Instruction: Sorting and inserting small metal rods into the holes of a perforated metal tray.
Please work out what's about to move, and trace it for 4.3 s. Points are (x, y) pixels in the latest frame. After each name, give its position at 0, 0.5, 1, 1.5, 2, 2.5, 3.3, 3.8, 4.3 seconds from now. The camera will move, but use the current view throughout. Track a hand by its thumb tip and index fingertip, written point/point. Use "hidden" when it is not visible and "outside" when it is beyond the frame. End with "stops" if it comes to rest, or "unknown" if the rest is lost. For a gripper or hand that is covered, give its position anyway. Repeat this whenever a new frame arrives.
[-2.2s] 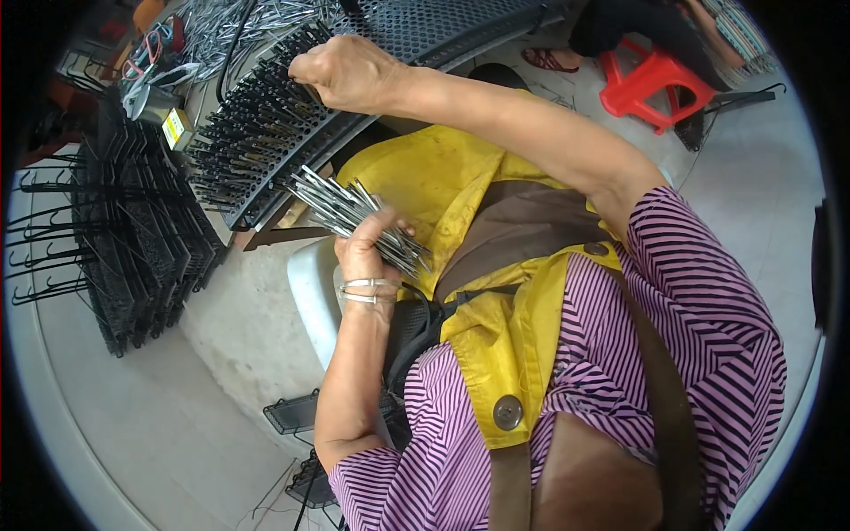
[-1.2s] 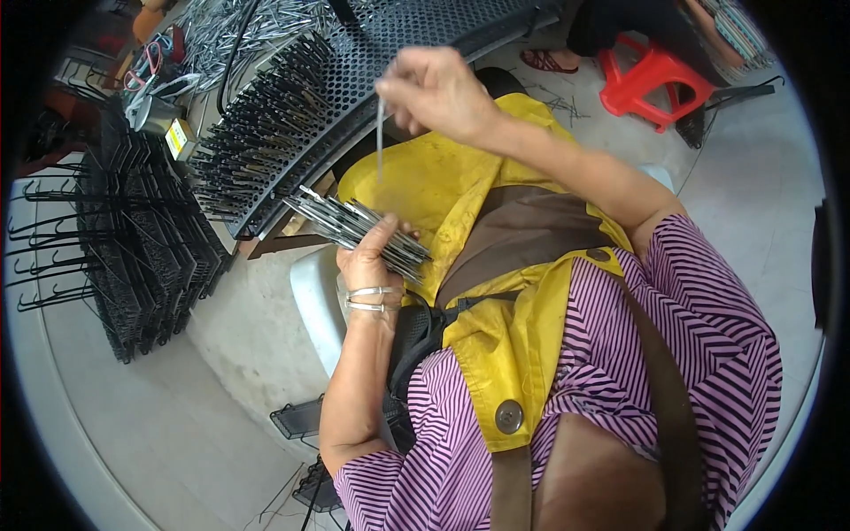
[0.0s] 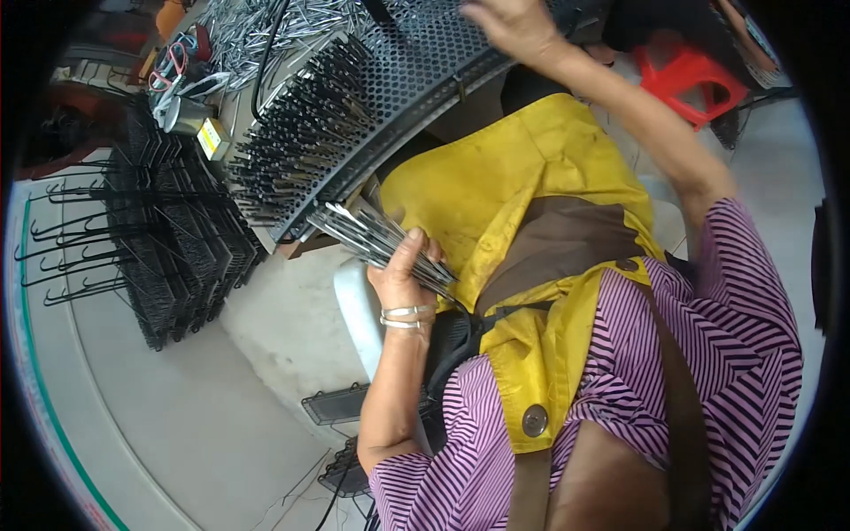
large bundle of metal rods: (380, 247) (336, 228) (300, 257) (354, 226) (415, 151) (400, 153) (404, 155) (413, 156) (413, 157)
black perforated metal tray: (404, 73) (406, 94) (370, 109) (380, 84) (388, 72) stops
small bunch of metal rods: hidden hidden hidden hidden hidden hidden (445, 135) (462, 132) (442, 62)
left hand: (417, 231)/(403, 216) (351, 204)/(343, 197) (306, 233)/(298, 230) (353, 201)/(344, 196) (448, 129)/(436, 126) (446, 143)/(437, 143) (448, 151)/(436, 140) (457, 157)/(447, 151) (452, 157)/(450, 156)
right hand: (463, 20)/(464, 11) outside outside/(535, 3) (524, 8)/(525, 1) (441, 124)/(419, 146) (448, 115)/(445, 151) (433, 128)/(433, 125) (447, 123)/(456, 122) (433, 46)/(428, 40)

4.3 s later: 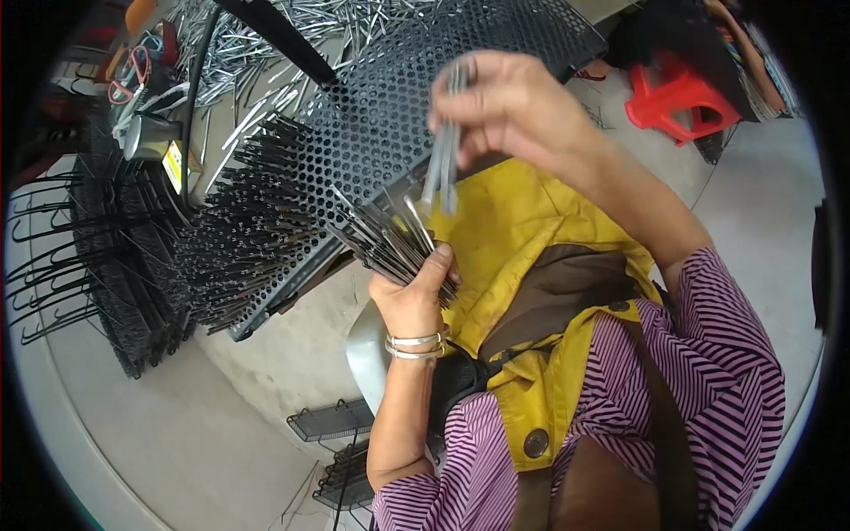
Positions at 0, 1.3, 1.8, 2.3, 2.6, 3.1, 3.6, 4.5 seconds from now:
large bundle of metal rods: (396, 244) (412, 247) stops
small bunch of metal rods: (446, 138) (323, 59) (315, 69) (319, 87) (281, 102) (282, 98) (262, 120) (297, 85)
left hand: (444, 248)/(441, 247) (467, 259)/(457, 253) stops
right hand: (437, 112)/(431, 98) (309, 58)/(310, 51) (304, 63)/(303, 58) (310, 87)/(308, 79) (280, 95)/(296, 91) (293, 92)/(279, 89) (287, 109)/(294, 106) (269, 81)/(303, 72)

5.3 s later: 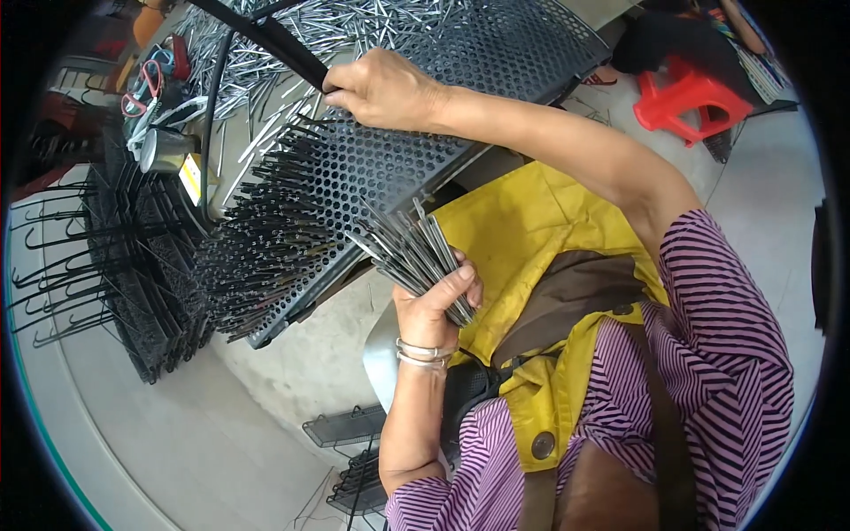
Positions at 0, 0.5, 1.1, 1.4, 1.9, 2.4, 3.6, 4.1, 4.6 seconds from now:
large bundle of metal rods: (417, 258) (418, 258) (416, 255) (409, 256) (405, 261) (401, 262) (400, 261) (400, 263) hidden
small bunch of metal rods: (332, 101) (313, 122) (321, 108) (325, 115) hidden hidden hidden hidden hidden
small bunch of metal rods: hidden hidden hidden hidden (436, 240) (424, 125) (328, 89) (331, 88) (320, 92)
left hand: (468, 271)/(456, 254) (470, 268)/(461, 255) (467, 264)/(458, 253) (460, 263)/(452, 249) (454, 265)/(447, 240) stops
right hand: (325, 102)/(331, 95) (318, 119)/(333, 117) (314, 97)/(334, 98) (324, 113)/(341, 107) (414, 226)/(414, 218) (423, 67)/(424, 74) (320, 54)/(321, 56) (323, 49)/(320, 51) (306, 63)/(304, 64)

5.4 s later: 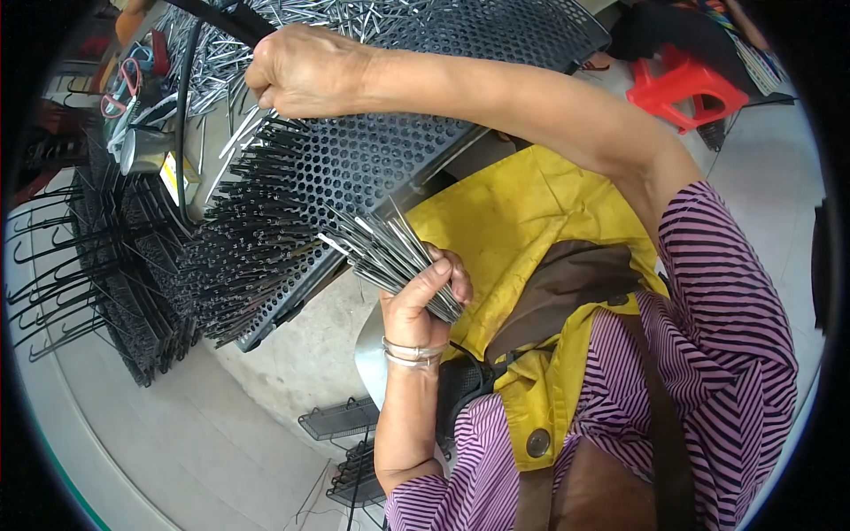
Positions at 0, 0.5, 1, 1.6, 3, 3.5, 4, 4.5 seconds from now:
small bunch of metal rods: hidden hidden (410, 236) (374, 86) (329, 77) (326, 91) (289, 109) (273, 120)
right hand: (268, 99)/(280, 99) (281, 110)/(285, 102) (406, 247)/(412, 240) (386, 37)/(385, 40) (323, 65)/(321, 60) (317, 85)/(316, 79) (288, 91)/(291, 96) (276, 102)/(289, 96)

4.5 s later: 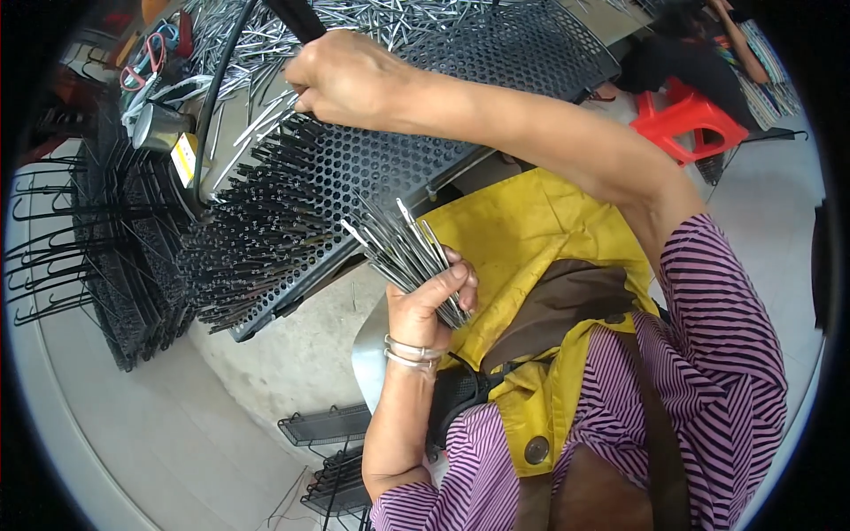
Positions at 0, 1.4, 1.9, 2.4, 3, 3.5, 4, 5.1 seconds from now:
small bunch of metal rods: (300, 112) (335, 89) hidden hidden hidden hidden hidden hidden
small bunch of metal rods: hidden hidden hidden (432, 235) (342, 100) (332, 116) (291, 137) hidden
right hand: (305, 95)/(319, 91) (325, 74)/(322, 61) (380, 190)/(386, 164) (416, 223)/(414, 221) (346, 82)/(338, 75) (327, 105)/(326, 104) (311, 124)/(310, 120) (368, 92)/(382, 109)

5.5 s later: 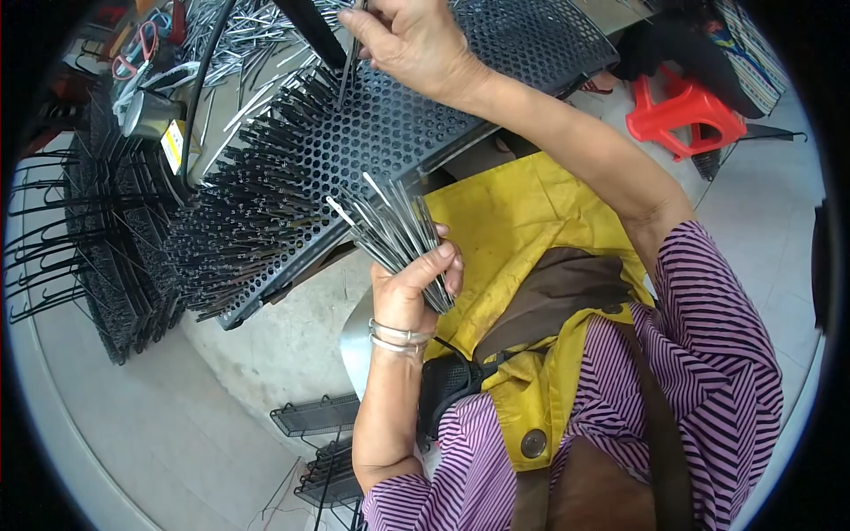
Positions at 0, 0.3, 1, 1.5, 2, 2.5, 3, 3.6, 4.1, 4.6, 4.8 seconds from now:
small bunch of metal rods: (352, 56) (316, 81) (300, 78) (321, 79) hidden hidden hidden hidden hidden hidden hidden
small bunch of metal rods: hidden hidden hidden hidden hidden (423, 215) (339, 95) (322, 95) (296, 124) (262, 125) (279, 136)
left hand: (448, 248)/(441, 229) (448, 249)/(442, 228) (447, 253)/(441, 233) (445, 251)/(440, 232) (445, 255)/(439, 233) (459, 256)/(452, 235) (451, 249)/(444, 234) (451, 250)/(443, 235) (440, 256)/(432, 242) stops
right hand: (353, 4)/(379, 21) (304, 69)/(330, 68) (285, 82)/(291, 69) (315, 78)/(338, 77) (392, 198)/(390, 180) (409, 202)/(407, 198) (338, 69)/(333, 61) (325, 83)/(319, 70) (304, 124)/(302, 115) (281, 138)/(298, 122) (290, 144)/(305, 141)

